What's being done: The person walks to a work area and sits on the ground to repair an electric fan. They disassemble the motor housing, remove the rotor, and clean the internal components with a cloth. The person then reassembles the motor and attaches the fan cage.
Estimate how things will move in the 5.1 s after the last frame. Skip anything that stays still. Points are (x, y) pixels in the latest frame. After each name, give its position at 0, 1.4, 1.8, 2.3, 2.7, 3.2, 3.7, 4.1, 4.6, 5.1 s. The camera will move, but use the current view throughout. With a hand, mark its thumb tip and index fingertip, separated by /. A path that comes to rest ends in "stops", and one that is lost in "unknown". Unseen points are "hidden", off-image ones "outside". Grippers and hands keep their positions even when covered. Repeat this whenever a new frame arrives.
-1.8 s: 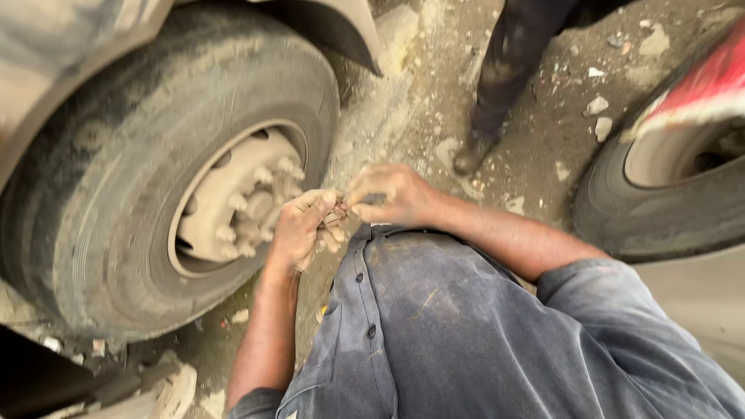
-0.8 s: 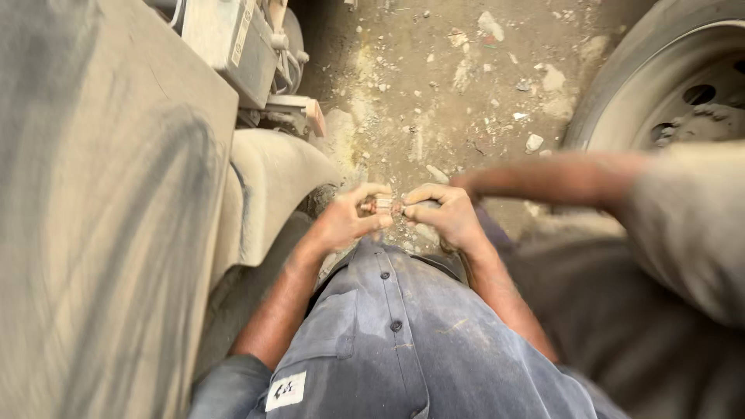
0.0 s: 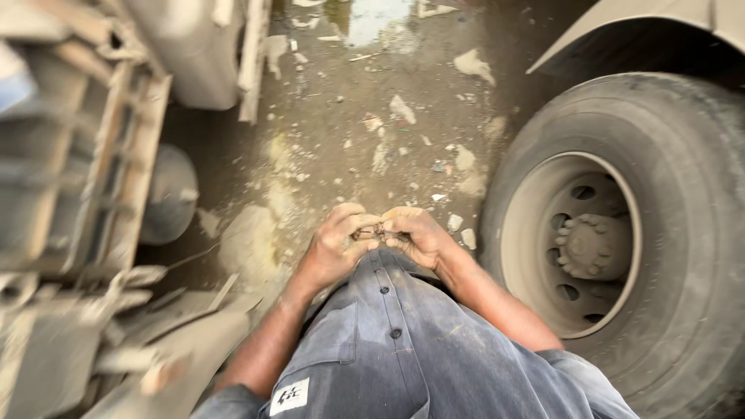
small motor rotor with copper windings and steel shaft: (367, 233) outside outside outside outside outside outside outside outside outside
small folded piece of gray sandpaper: (392, 234) outside outside outside outside outside outside outside outside outside
left hand: (375, 241)/(371, 217) outside outside outside outside outside outside outside outside outside
right hand: (385, 226)/(382, 223) outside outside outside outside outside outside outside outside outside

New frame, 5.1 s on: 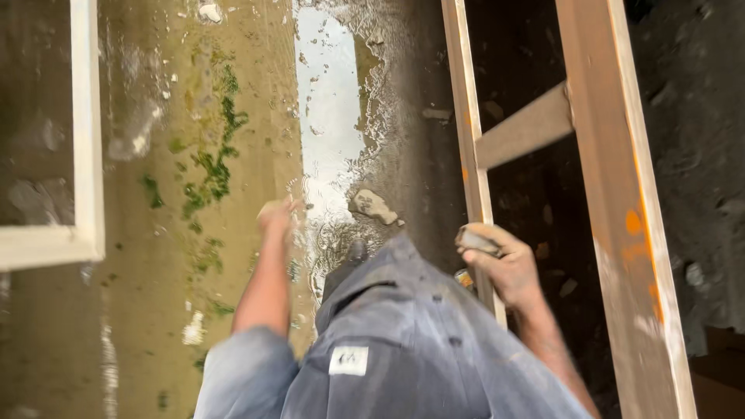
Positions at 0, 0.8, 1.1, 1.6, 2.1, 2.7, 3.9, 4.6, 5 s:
small motor rotor with copper windings and steel shaft: (289, 206) (262, 25) (231, 19) outside outside outside outside outside outside
small folded piece of gray sandpaper: (478, 242) outside outside outside outside outside outside outside outside
left hand: (292, 191)/(289, 206) (267, 13)/(260, 21) (235, 1)/(229, 13) outside outside outside outside outside outside
right hand: (466, 255)/(467, 230) outside outside outside outside outside outside outside outside

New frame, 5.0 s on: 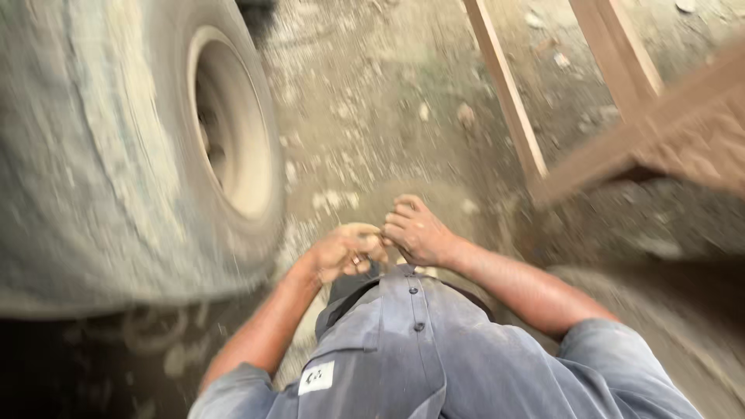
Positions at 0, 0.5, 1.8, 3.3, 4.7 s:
small motor rotor with copper windings and steel shaft: (372, 246) (362, 38) outside outside outside
small folded piece of gray sandpaper: (392, 240) (377, 37) outside hidden outside
left hand: (383, 247)/(369, 215) (369, 42)/(369, 49) outside outside outside
right hand: (386, 240)/(390, 235) (374, 39)/(375, 34) outside outside outside

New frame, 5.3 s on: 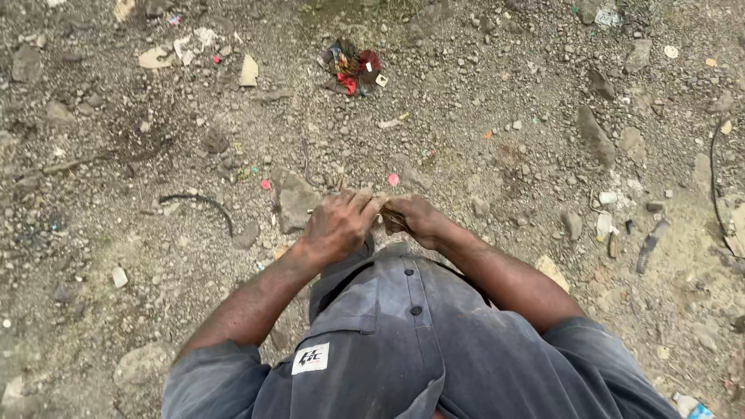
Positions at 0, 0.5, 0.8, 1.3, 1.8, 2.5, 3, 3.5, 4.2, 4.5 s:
small motor rotor with copper windings and steel shaft: (376, 213) (357, 51) outside outside outside outside outside outside outside outside
small folded piece of gray sandpaper: (393, 216) (373, 96) outside hidden hidden hidden outside outside outside outside
left hand: (373, 219)/(381, 191) (353, 62)/(359, 35) outside outside outside outside outside outside outside outside
right hand: (388, 195)/(384, 215) (366, 52)/(367, 73) outside outside outside outside outside outside outside outside

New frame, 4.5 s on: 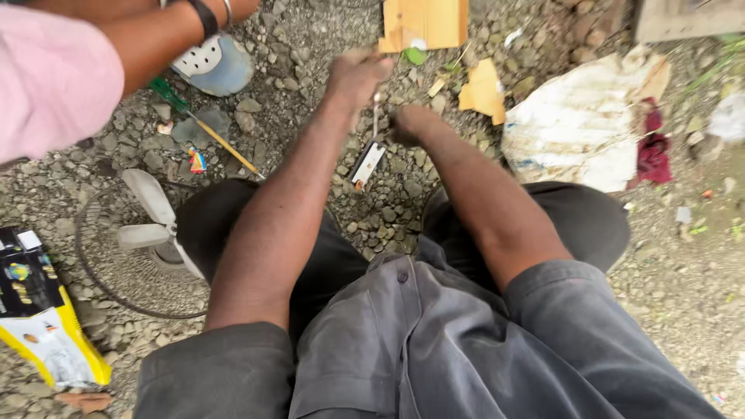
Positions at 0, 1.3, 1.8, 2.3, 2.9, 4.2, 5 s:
small motor rotor with copper windings and steel shaft: (376, 77) (334, 156) (379, 52) (398, 83) (388, 97) (382, 57) (395, 44)
small folded piece of gray sandpaper: (395, 125) (433, 164) stops
left hand: (388, 69)/(386, 65) (330, 136)/(330, 140) (358, 39)/(370, 53) (373, 63)/(403, 77) (373, 86)/(389, 90) (404, 66)/(368, 52) (412, 56)/(381, 38)

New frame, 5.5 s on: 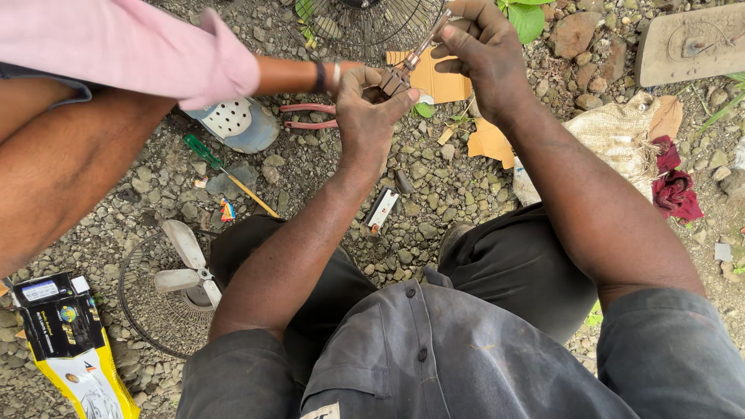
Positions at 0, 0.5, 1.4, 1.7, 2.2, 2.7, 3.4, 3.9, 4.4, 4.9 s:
small motor rotor with copper windings and steel shaft: (395, 81) (400, 69) (416, 54) (422, 56) (437, 64) (433, 77) (448, 73) (441, 87) (431, 83) (433, 77)
left hand: (413, 94)/(383, 78) (416, 81)/(390, 54) (426, 75)/(402, 41) (435, 73)/(407, 42) (458, 73)/(429, 40) (453, 80)/(426, 50) (470, 86)/(442, 49) (459, 98)/(434, 64) (448, 102)/(425, 62) (445, 91)/(428, 61)
right hand: (449, 33)/(447, 17) (447, 26)/(442, 23) (466, 42)/outside (445, 104)/(431, 35) (468, 107)/(449, 37) (469, 71)/(440, 56) (474, 56)/(447, 55) (462, 72)/(443, 66) (452, 84)/(442, 65) (443, 92)/(439, 63)

